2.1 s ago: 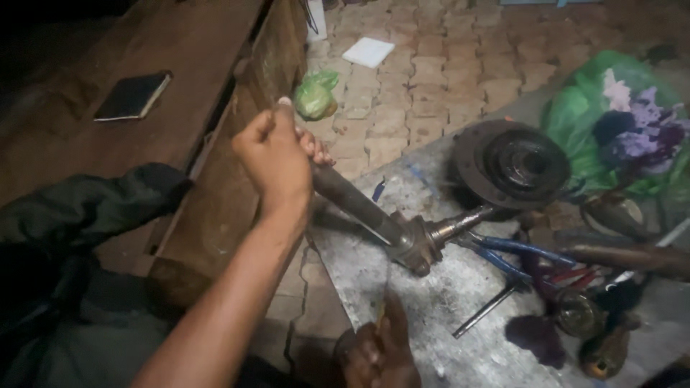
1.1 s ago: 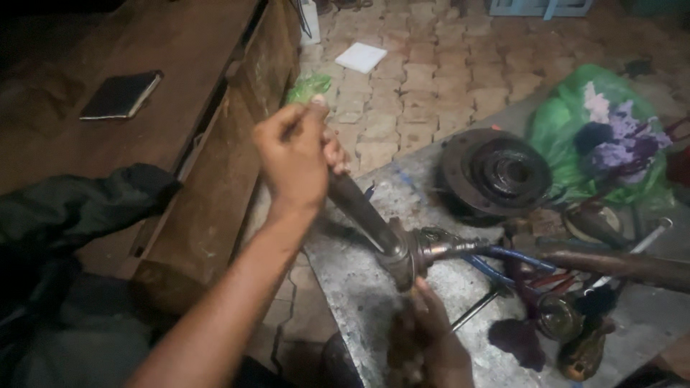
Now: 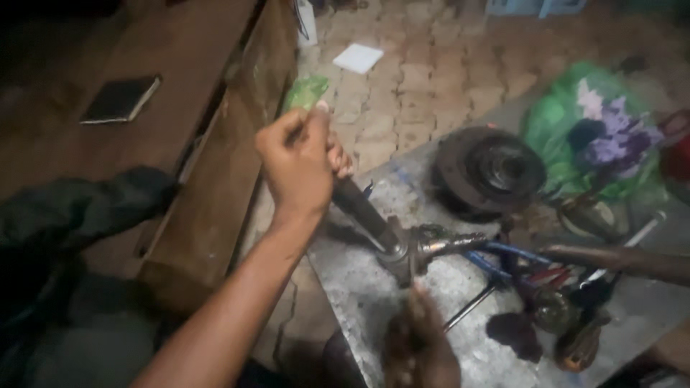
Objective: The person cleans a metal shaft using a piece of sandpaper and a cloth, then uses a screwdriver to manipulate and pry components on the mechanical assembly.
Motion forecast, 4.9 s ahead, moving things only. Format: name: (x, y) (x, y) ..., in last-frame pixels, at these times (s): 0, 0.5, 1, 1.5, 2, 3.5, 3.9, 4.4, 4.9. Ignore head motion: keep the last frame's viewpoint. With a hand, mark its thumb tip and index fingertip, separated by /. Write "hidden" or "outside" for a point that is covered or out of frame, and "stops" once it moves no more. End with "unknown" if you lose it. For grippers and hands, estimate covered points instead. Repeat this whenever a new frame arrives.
metal spindle shaft: (374, 224) (367, 226) (363, 236) (358, 233) (358, 233) (343, 235) (346, 239) (348, 240) (347, 234)
green-handled screwdriver: (413, 277) (480, 290) (523, 272) (430, 218) (419, 221) (454, 248) (460, 217) (390, 213) (381, 224)
left hand: (324, 105)/(325, 139) (317, 103)/(312, 136) (298, 108)/(294, 121) (304, 109)/(300, 128) (304, 106)/(308, 123) (253, 128)/(248, 148) (262, 129)/(257, 150) (274, 128)/(266, 152) (281, 128)/(272, 150)
right hand: (420, 302)/(412, 281) (477, 320)/(465, 271) (566, 239)/(568, 237) (487, 159)/(462, 155) (460, 145)/(445, 151) (562, 231)/(504, 243) (503, 191)/(460, 231) (389, 192)/(392, 238) (374, 212)/(388, 255)

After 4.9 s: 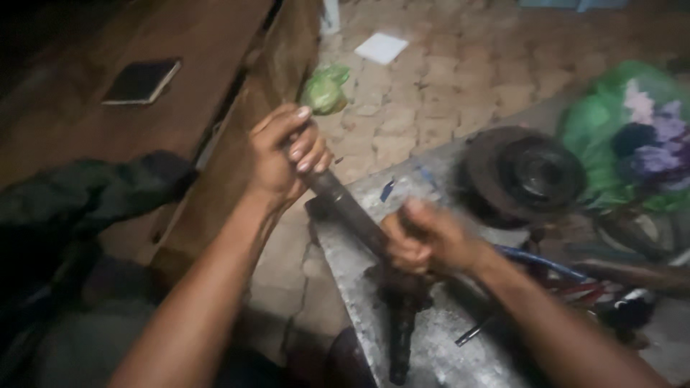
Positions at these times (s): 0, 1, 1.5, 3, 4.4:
green-handled screwdriver: (406, 224) (485, 290) (496, 254) (485, 228) (463, 221)
left hand: (300, 112)/(289, 136) (286, 112)/(275, 138) (273, 119)/(266, 137) (273, 120)/(267, 139) (265, 103)/(281, 132)
right hand: (400, 211)/(412, 257) (600, 285)/(542, 295) (621, 255)/(551, 258) (614, 192)/(541, 216) (487, 195)/(446, 246)

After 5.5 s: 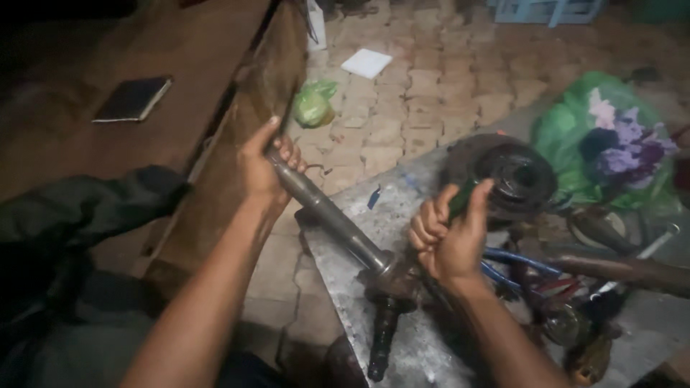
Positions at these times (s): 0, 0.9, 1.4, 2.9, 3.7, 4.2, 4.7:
metal spindle shaft: (354, 240) (358, 238) (374, 236) (366, 228) (381, 234) (363, 222) (345, 218)
green-handled screwdriver: (453, 207) (523, 245) (518, 266) (418, 331) stops
dark purple cloth: hidden hidden hidden (543, 350) (521, 304) (450, 264) (394, 232)
left hand: (272, 121)/(272, 144) (281, 123)/(278, 138) (308, 108)/(314, 119) (269, 136)/(270, 146) (343, 116)/(338, 140) (350, 133)/(334, 161) (337, 135)/(328, 163)
right hand: (497, 182)/(449, 215) (612, 230)/(534, 256) (637, 252)/(557, 262) (437, 307)/(435, 313) (523, 309)/(534, 284) (396, 235)/(388, 226) (402, 256)/(407, 255)

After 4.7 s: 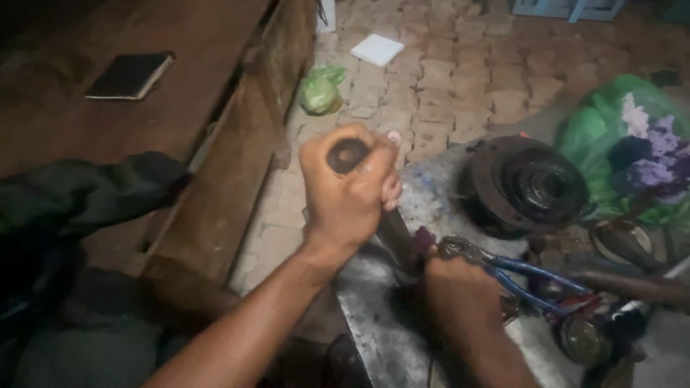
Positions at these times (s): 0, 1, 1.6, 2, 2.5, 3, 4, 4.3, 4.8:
metal spindle shaft: (397, 239) (441, 266) (433, 262) (424, 243) (411, 241) (410, 240) (402, 239) (401, 237) (391, 235)
dark purple cloth: (424, 242) hidden (541, 377) outside stops
left hand: (393, 139)/(381, 173) (413, 142)/(394, 178) (405, 135)/(391, 170) (373, 113)/(363, 137) (337, 123)/(329, 150) (334, 123)/(327, 151) (323, 119)/(316, 142) (323, 114)/(316, 139) (303, 120)/(296, 141)
right hand: (434, 270)/(437, 269) (484, 373)/(480, 349) outside (578, 343)/(548, 276) (547, 337)/(510, 294) (543, 322)/(508, 295) (532, 344)/(479, 275) (540, 344)/(487, 305) (609, 248)/(635, 156)

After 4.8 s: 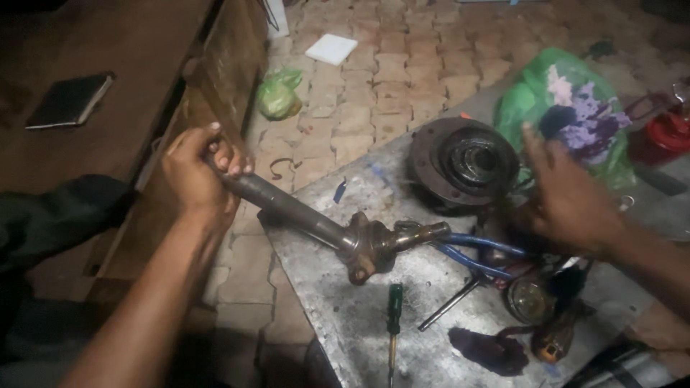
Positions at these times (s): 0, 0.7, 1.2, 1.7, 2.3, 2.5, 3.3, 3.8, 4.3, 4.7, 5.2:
left hand: (210, 127)/(207, 148) (206, 127)/(206, 151) (200, 131)/(199, 150) (206, 129)/(206, 150) (207, 129)/(205, 149) (207, 129)/(205, 151) (198, 131)/(199, 151) (198, 133)/(193, 154) (194, 140)/(189, 159) stops
right hand: (523, 209)/(530, 123) (538, 198)/(517, 153) (544, 223)/(527, 169) (506, 216)/(497, 166) (414, 248)/(392, 228) (405, 249)/(386, 230) (401, 313)/(375, 238) (409, 305)/(387, 251) (520, 257)/(476, 176) (538, 212)/(520, 145) (540, 184)/(519, 122)

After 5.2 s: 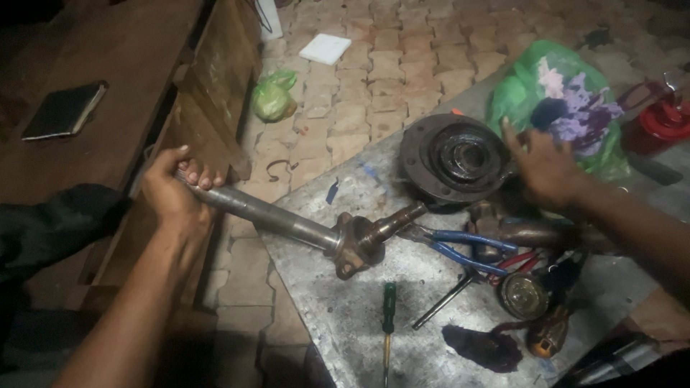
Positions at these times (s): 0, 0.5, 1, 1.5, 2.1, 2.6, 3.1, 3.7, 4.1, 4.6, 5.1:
left hand: (182, 149)/(175, 165) (184, 150)/(178, 164) (178, 153)/(174, 164) (185, 163)/(184, 181) (183, 167)/(180, 188) (181, 168)/(184, 176) stops
right hand: (531, 181)/(507, 119) (538, 188)/(506, 137) (563, 181)/(522, 151) (422, 267)/(403, 221) (395, 243)/(359, 217) (409, 291)/(389, 233) (382, 324)/(389, 253) (467, 261)/(511, 186) (444, 254)/(485, 185) (411, 276)/(447, 210) (336, 285)/(384, 236)

